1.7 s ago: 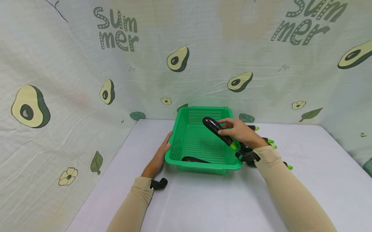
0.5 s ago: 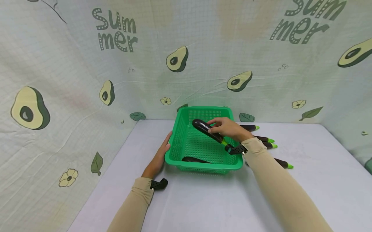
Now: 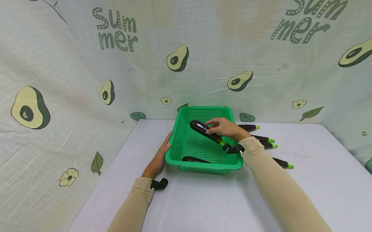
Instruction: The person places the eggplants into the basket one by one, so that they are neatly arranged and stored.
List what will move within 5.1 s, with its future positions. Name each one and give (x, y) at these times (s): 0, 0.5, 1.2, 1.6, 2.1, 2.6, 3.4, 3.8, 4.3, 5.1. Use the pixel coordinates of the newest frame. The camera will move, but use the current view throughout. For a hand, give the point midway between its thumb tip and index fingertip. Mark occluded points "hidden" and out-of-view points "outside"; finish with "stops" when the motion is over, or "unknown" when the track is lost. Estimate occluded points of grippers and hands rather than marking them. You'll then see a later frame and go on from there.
dark purple eggplant: (207, 132) (203, 136) (201, 142) (201, 143) (200, 146) (200, 148) (200, 154) stops
right hand: (206, 129) (202, 133) (201, 140) (200, 142) (200, 146) (200, 147) (200, 140) (210, 129) (234, 125) (250, 133)

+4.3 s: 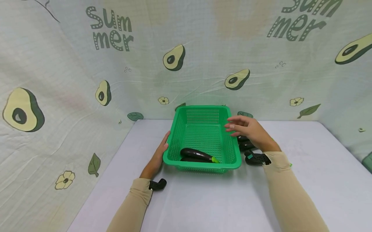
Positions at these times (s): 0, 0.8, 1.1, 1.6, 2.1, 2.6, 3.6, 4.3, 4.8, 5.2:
dark purple eggplant: (264, 159) (264, 159) (264, 159) (264, 159) (264, 159) (264, 159) (266, 159) (266, 158) (267, 153) (266, 150)
right hand: (231, 124) (248, 131) (254, 135) (266, 140) (271, 143) (270, 150) (269, 158) (269, 158) (271, 153) (271, 151)

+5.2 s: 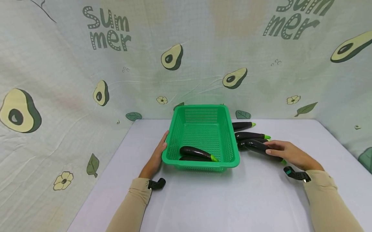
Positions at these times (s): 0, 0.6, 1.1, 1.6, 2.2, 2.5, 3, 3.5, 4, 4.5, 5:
dark purple eggplant: (264, 150) (265, 148) (263, 146) (262, 144) (259, 141) (256, 140) (254, 139) (250, 139) (248, 139) (246, 137) (241, 136)
right hand: (269, 149) (270, 147) (267, 146) (267, 144) (264, 141) (261, 139) (259, 138) (254, 138) (252, 138) (250, 136) (247, 136)

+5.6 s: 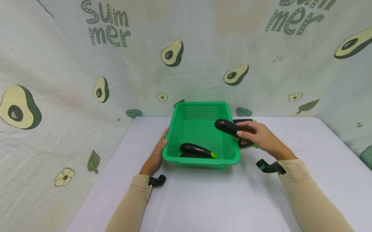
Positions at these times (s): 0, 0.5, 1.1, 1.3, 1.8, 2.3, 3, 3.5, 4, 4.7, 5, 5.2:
dark purple eggplant: (235, 131) (226, 128) (214, 123) (211, 123) (206, 125) (203, 131) (200, 135) (200, 137) (201, 139) (200, 141) stops
right hand: (239, 130) (229, 126) (215, 121) (212, 121) (207, 123) (203, 128) (199, 134) (198, 136) (199, 138) stops

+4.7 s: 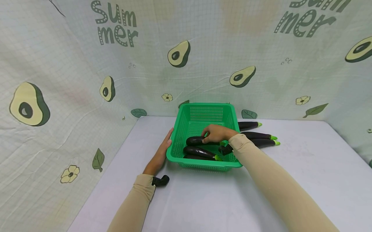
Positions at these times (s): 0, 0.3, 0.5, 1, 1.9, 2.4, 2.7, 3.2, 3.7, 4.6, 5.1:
right hand: (203, 141) (203, 141) (203, 141) (204, 140) (226, 117) (245, 116) (250, 119) (257, 123) (267, 126) (272, 129) (269, 132)

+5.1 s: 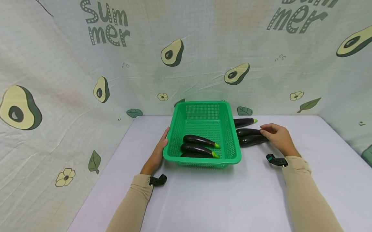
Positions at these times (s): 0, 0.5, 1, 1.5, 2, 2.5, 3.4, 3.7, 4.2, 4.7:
right hand: (264, 129) (264, 131) (263, 134) (261, 139) (260, 142) (260, 143) (263, 141) (265, 140) (266, 138) (268, 136)

